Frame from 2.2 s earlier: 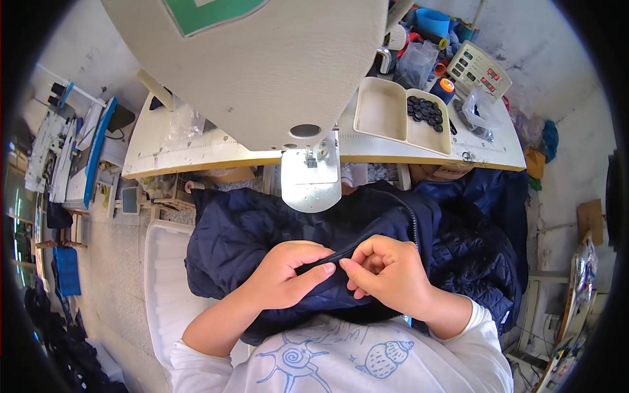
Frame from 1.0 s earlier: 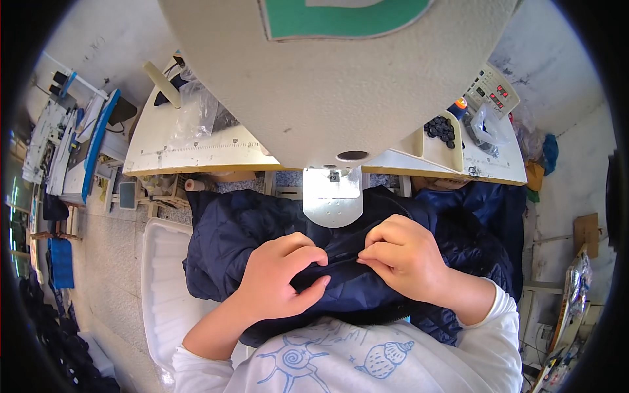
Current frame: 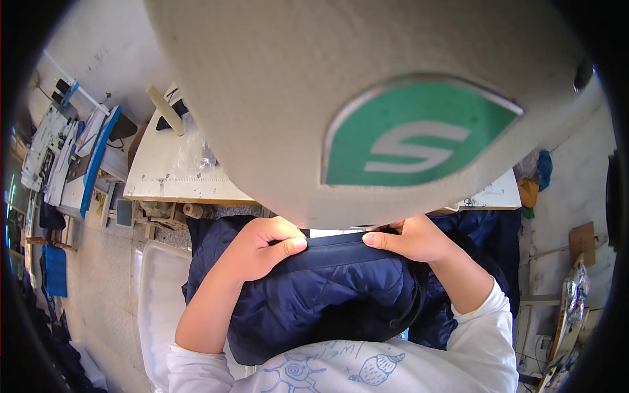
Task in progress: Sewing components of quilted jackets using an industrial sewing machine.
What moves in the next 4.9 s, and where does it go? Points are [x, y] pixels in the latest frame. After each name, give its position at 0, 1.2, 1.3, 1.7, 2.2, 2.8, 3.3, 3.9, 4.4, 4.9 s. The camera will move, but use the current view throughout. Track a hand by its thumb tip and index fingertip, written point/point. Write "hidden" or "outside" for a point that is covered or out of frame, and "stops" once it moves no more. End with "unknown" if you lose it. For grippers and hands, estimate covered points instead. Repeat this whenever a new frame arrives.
navy quilted jacket: [324, 285] [322, 288] [323, 289] [316, 304] [310, 304] [312, 300] [312, 298] [325, 304] [322, 290] [321, 282]
left hand: [306, 246]/[304, 244] [307, 258]/[301, 261] [307, 260]/[301, 263] [309, 287]/[302, 289] [302, 289]/[291, 293] [302, 290]/[296, 292] [302, 289]/[295, 291] [312, 303]/[302, 302] [302, 236]/[304, 233] [302, 230]/[312, 214]
right hand: [364, 238]/[366, 241] [430, 205]/[435, 196] [433, 203]/[438, 196] [374, 238]/[371, 222] [346, 239]/[352, 233] [346, 235]/[354, 227] [345, 234]/[352, 227] [374, 272]/[382, 258] [367, 234]/[367, 240] [372, 222]/[360, 216]

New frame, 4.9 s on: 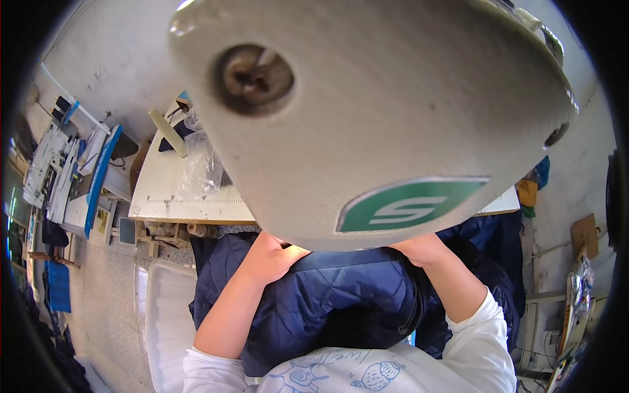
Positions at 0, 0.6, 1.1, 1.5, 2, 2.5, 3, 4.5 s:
navy quilted jacket: [329, 297] [327, 296] [326, 296] [327, 297] [328, 297] [331, 295] [339, 310] [298, 297]
left hand: [309, 248]/[317, 232] [308, 241]/[312, 225] [308, 242]/[314, 225] [310, 242]/[315, 227] [311, 242]/[316, 224] [311, 242]/[320, 229] [320, 284]/[312, 286] [365, 331]/[358, 330]
right hand: [374, 238]/[363, 233] [372, 237]/[370, 239] [371, 236]/[370, 240] [368, 237]/[367, 238] [368, 236]/[365, 238] [374, 236]/[371, 237] [424, 221]/[434, 209] [348, 252]/[361, 248]

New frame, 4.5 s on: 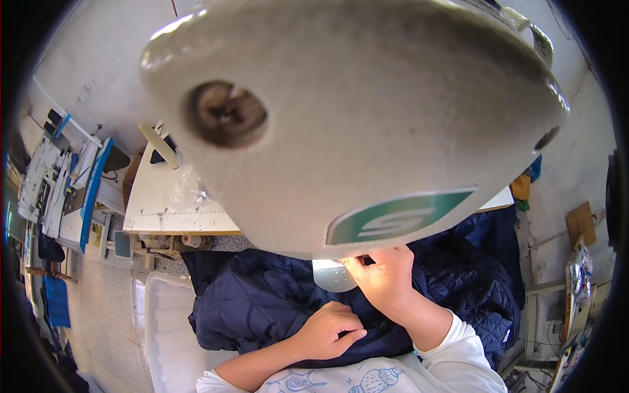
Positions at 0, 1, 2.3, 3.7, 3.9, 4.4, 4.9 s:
navy quilted jacket: [295, 305] [288, 319] [345, 328] [342, 324] [341, 325] stops
left hand: [363, 334]/[357, 334] [211, 292]/[216, 288] [289, 349]/[297, 310] [316, 340]/[324, 310] [316, 341]/[325, 312] [318, 344]/[327, 313] [308, 332]/[309, 299]
right hand: [341, 258]/[354, 252] [414, 318]/[412, 313] [403, 324]/[396, 305] [350, 339]/[361, 328] [348, 337]/[358, 329] [347, 334]/[356, 328] [357, 336]/[367, 322]

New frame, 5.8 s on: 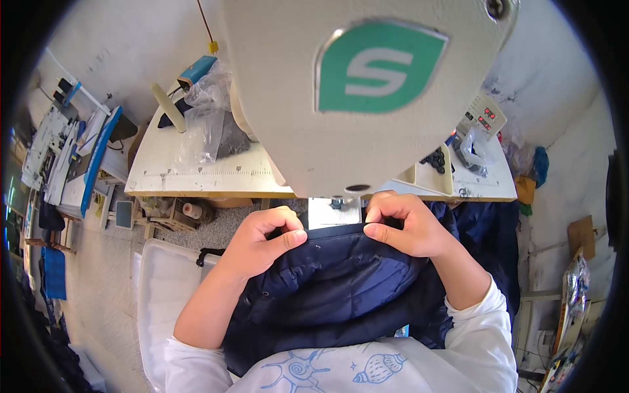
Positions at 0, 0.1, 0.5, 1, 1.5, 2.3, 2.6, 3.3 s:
navy quilted jacket: [334, 285] [335, 278] [340, 272] [339, 271] [338, 270] [343, 270] stops
left hand: [305, 236]/[296, 239] [306, 223]/[301, 226] [303, 210]/[308, 207] [299, 208]/[309, 193] [299, 211]/[308, 190] [305, 209]/[312, 190] [307, 204]/[315, 184] [308, 205]/[317, 186]
right hand: [366, 232]/[372, 232] [364, 220]/[368, 224] [361, 203]/[362, 207] [363, 202]/[351, 195] [366, 201]/[354, 193] [361, 199]/[351, 195] [358, 200]/[353, 199] [357, 200]/[356, 204]

